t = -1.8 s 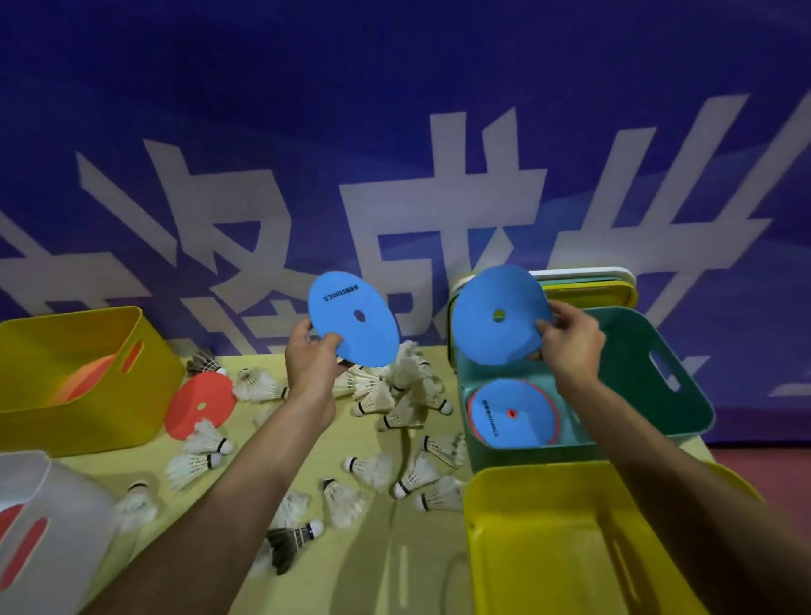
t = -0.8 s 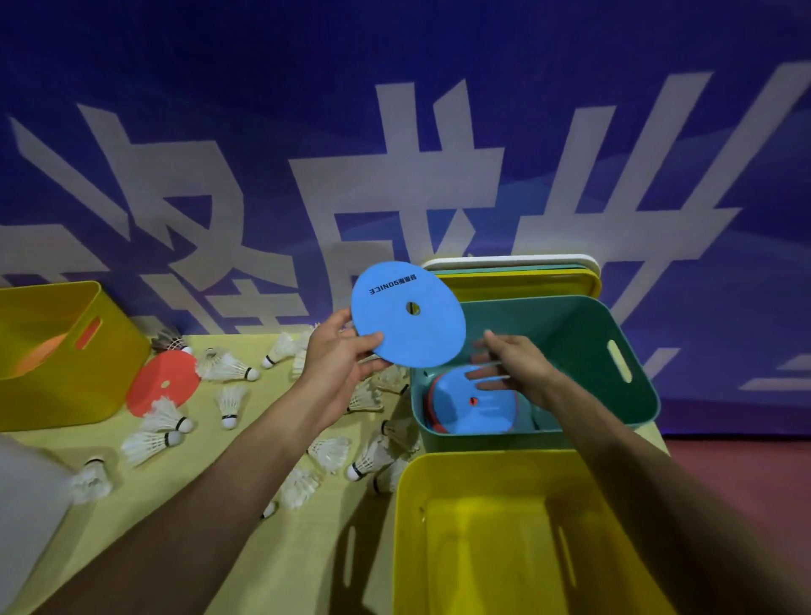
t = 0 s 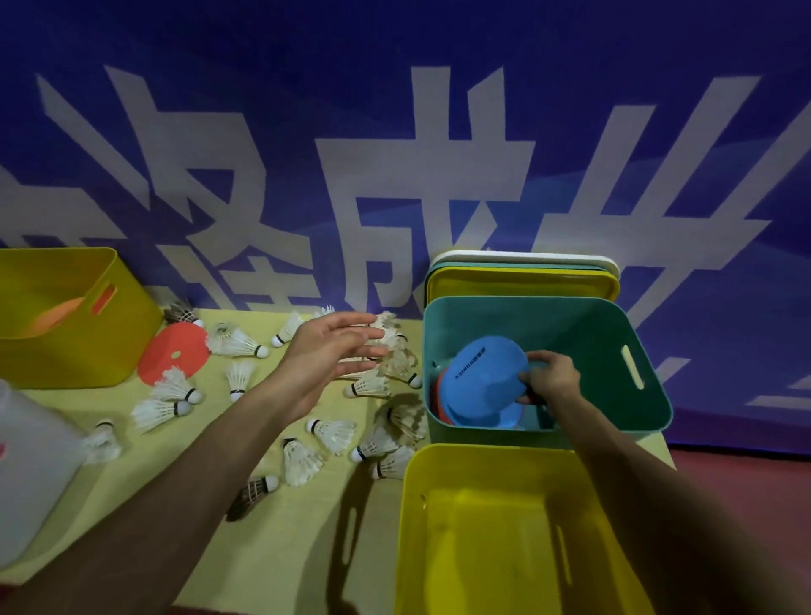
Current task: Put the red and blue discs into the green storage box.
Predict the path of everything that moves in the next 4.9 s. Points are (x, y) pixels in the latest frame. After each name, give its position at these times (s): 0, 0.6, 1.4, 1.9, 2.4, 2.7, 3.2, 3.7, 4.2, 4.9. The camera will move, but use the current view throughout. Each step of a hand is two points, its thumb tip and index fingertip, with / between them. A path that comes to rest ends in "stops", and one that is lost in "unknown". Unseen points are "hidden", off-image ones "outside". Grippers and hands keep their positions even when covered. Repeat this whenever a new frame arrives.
blue disc: (485, 378) (472, 398) (472, 398) (472, 398) (472, 398) (472, 398) (472, 398) (472, 398) (472, 398) hidden
red disc: (175, 354) (175, 354) (175, 354) (173, 354) (140, 339) (139, 304) (201, 293) (415, 303) (481, 377) (479, 388)
left hand: (369, 335)/(376, 321) (341, 336)/(351, 324) (105, 364)/(114, 350) (56, 339)/(63, 331) (41, 336)/(54, 326) (69, 319)/(71, 306) (150, 307)/(148, 293) (359, 316)/(354, 298) (365, 354)/(369, 343) (351, 356)/(358, 346)
right hand: (524, 379)/(525, 361) (504, 353)/(497, 344) (200, 356)/(204, 352) (183, 353)/(201, 352) (198, 335)/(206, 327) (192, 297)/(185, 288) (232, 280)/(229, 269) (461, 299)/(463, 286) (521, 367)/(515, 357) (520, 382)/(509, 381)

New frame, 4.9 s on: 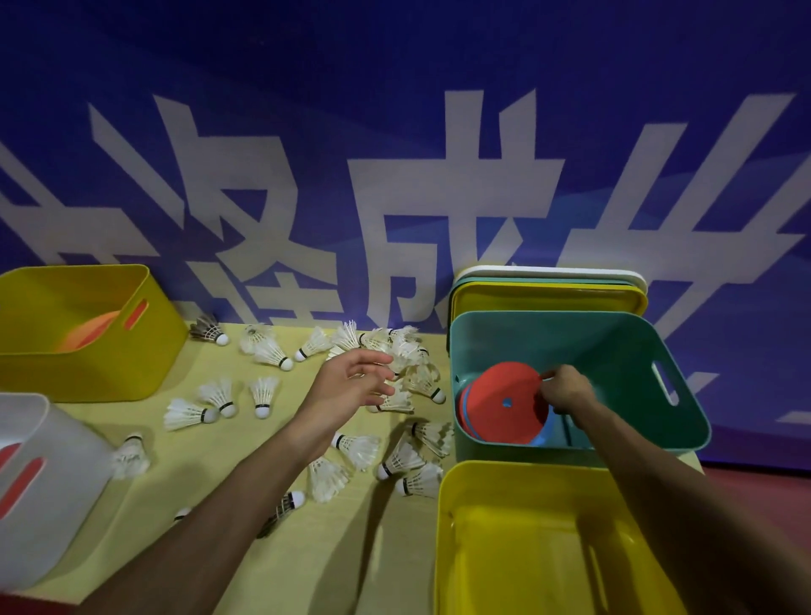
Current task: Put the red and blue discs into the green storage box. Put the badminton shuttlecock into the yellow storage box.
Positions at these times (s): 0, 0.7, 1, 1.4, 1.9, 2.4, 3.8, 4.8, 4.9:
black shuttlecock: (284, 507) (284, 507) (284, 507) (284, 507) (284, 507) (280, 513) (464, 412) (580, 553) (580, 553)
white shuttlecock: (188, 547) (188, 547) (188, 547) (188, 547) (193, 546) (214, 526) (401, 422) (531, 595) (531, 595)
left hand: (385, 372)/(392, 361) (329, 393)/(337, 382) (257, 410)/(263, 401) (183, 473)/(196, 461) (189, 507)/(177, 503) (198, 526)/(189, 517) (378, 436)/(377, 420) (481, 483)/(490, 465) (450, 470)/(462, 455)
right hand: (549, 397)/(537, 397) (447, 320)/(434, 309) (352, 356)/(345, 345) (277, 433)/(275, 429) (256, 483)/(269, 482) (250, 489)/(266, 492) (443, 433)/(451, 413) (542, 498)/(540, 494) (511, 481)/(509, 478)

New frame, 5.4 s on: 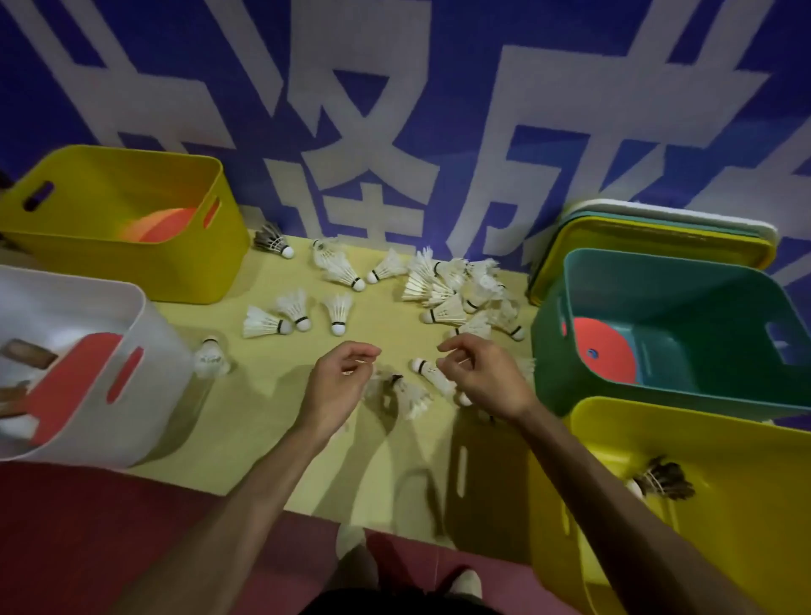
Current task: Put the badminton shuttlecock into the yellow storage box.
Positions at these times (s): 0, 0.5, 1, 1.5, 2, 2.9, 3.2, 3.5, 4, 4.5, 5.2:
white shuttlecock: (323, 421) (325, 422) (331, 422) (329, 383) (490, 370) (576, 503) (576, 503) hidden hidden hidden hidden
white shuttlecock: (375, 384) (375, 384) (351, 384) (376, 362) (594, 388) hidden hidden hidden hidden hidden hidden
white shuttlecock: (210, 359) (210, 359) (210, 359) (210, 359) (210, 359) (210, 359) (210, 359) (210, 359) (210, 359) (217, 365) (341, 368)
white shuttlecock: (409, 396) (409, 396) (409, 396) (409, 396) (409, 396) (409, 396) (409, 396) (409, 396) (409, 396) (391, 394) (408, 377)
left hand: (368, 364)/(381, 355) (313, 394)/(315, 394) (334, 425)/(315, 410) (331, 386)/(320, 374) (530, 392)/(511, 368) (614, 417)/(632, 405) (460, 385)/(468, 369) (316, 372)/(324, 356) (236, 359)/(225, 336) (242, 369)/(234, 351) (348, 376)/(345, 373)
right hand: (435, 359)/(436, 350) (346, 383)/(361, 355) (346, 395)/(361, 369) (360, 371)/(376, 353) (606, 390)/(604, 367) (670, 431)/(669, 418) (512, 385)/(510, 369) (369, 363)/(377, 351) (356, 374)/(376, 351) (385, 397)/(403, 376) (398, 368)/(411, 356)

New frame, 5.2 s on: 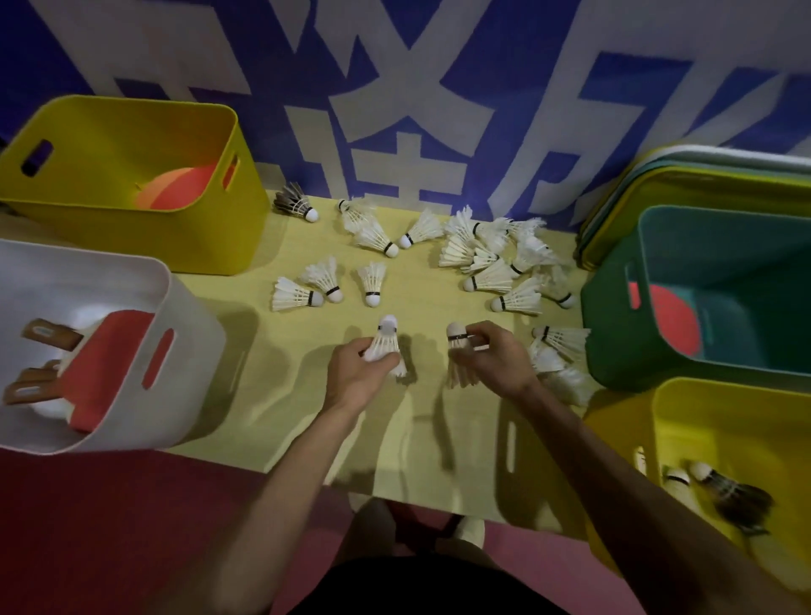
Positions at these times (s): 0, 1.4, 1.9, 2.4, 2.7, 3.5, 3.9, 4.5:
white shuttlecock: (484, 347) (484, 347) (484, 347) (473, 363) (432, 358) (508, 320) (762, 423) (750, 523)
white shuttlecock: (546, 358) (546, 358) (546, 358) (517, 363) (495, 353) (590, 336) outside outside
left hand: (396, 354)/(392, 351) (554, 346)/(568, 329) (465, 356)/(474, 321) (462, 371)/(475, 344) (431, 372)/(422, 348) (521, 329)/(500, 306) (781, 452)/(737, 394) (759, 454)/(771, 410)
right hand: (450, 346)/(461, 331) (677, 349)/(667, 330) (535, 350)/(559, 336) (508, 357)/(525, 347) (493, 365)/(504, 344) (581, 323)/(624, 273) outside outside

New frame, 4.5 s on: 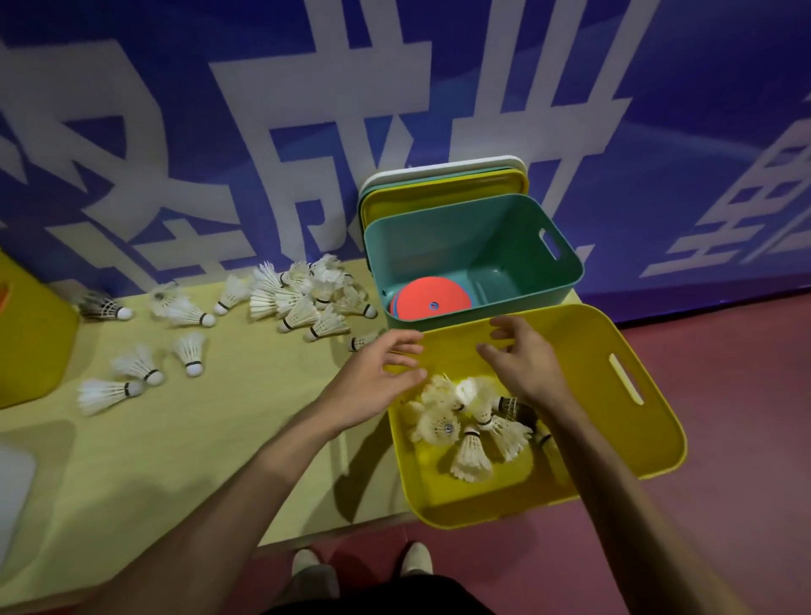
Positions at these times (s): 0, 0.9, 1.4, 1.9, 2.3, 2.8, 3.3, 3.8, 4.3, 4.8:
white shuttlecock: (327, 325) (327, 325) (327, 325) (337, 326) (333, 333) (294, 308) (401, 317) (440, 443) hidden hidden
white shuttlecock: (370, 378) (370, 378) (356, 383) (341, 387) (324, 371) (299, 310) (456, 326) (488, 460) hidden hidden
left hand: (426, 370)/(427, 335) (270, 369)/(281, 354) (321, 347)/(333, 305) (334, 354)/(338, 341) (327, 350)/(339, 327) (297, 319)/(271, 288) (402, 327)/(382, 281) (434, 362)/(441, 330) (288, 318)/(298, 303) (274, 326)/(284, 307)
right hand: (477, 339)/(491, 316) (331, 375)/(364, 349) unknown

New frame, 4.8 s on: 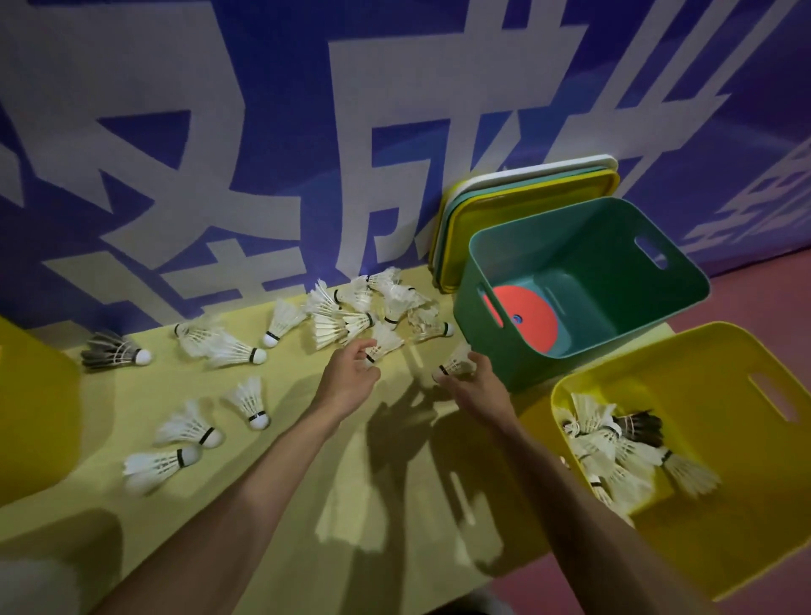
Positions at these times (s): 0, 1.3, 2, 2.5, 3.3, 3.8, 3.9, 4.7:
white shuttlecock: (381, 342) (395, 320) (586, 387) hidden hidden hidden hidden hidden
white shuttlecock: (456, 365) (450, 339) (670, 412) hidden hidden hidden hidden hidden
white shuttlecock: (158, 467) (158, 467) (158, 467) (158, 467) (166, 459) (196, 458) (200, 459) (285, 448)
white shuttlecock: (250, 402) (250, 402) (250, 402) (250, 402) (250, 402) (251, 402) (259, 418) (353, 427)
left hand: (374, 367)/(376, 341) (407, 332)/(382, 302) (669, 443)/(628, 381) (576, 422)/(576, 387) (153, 474)/(148, 451) (167, 484)/(164, 456) (177, 487)/(166, 459) (304, 478)/(276, 451)
right hand: (441, 374)/(465, 356) (440, 326)/(476, 300) (699, 418)/(723, 385) (634, 392)/(629, 372) (233, 429)/(257, 393) (239, 428)/(250, 386) (244, 437)/(260, 400) (339, 444)/(357, 381)

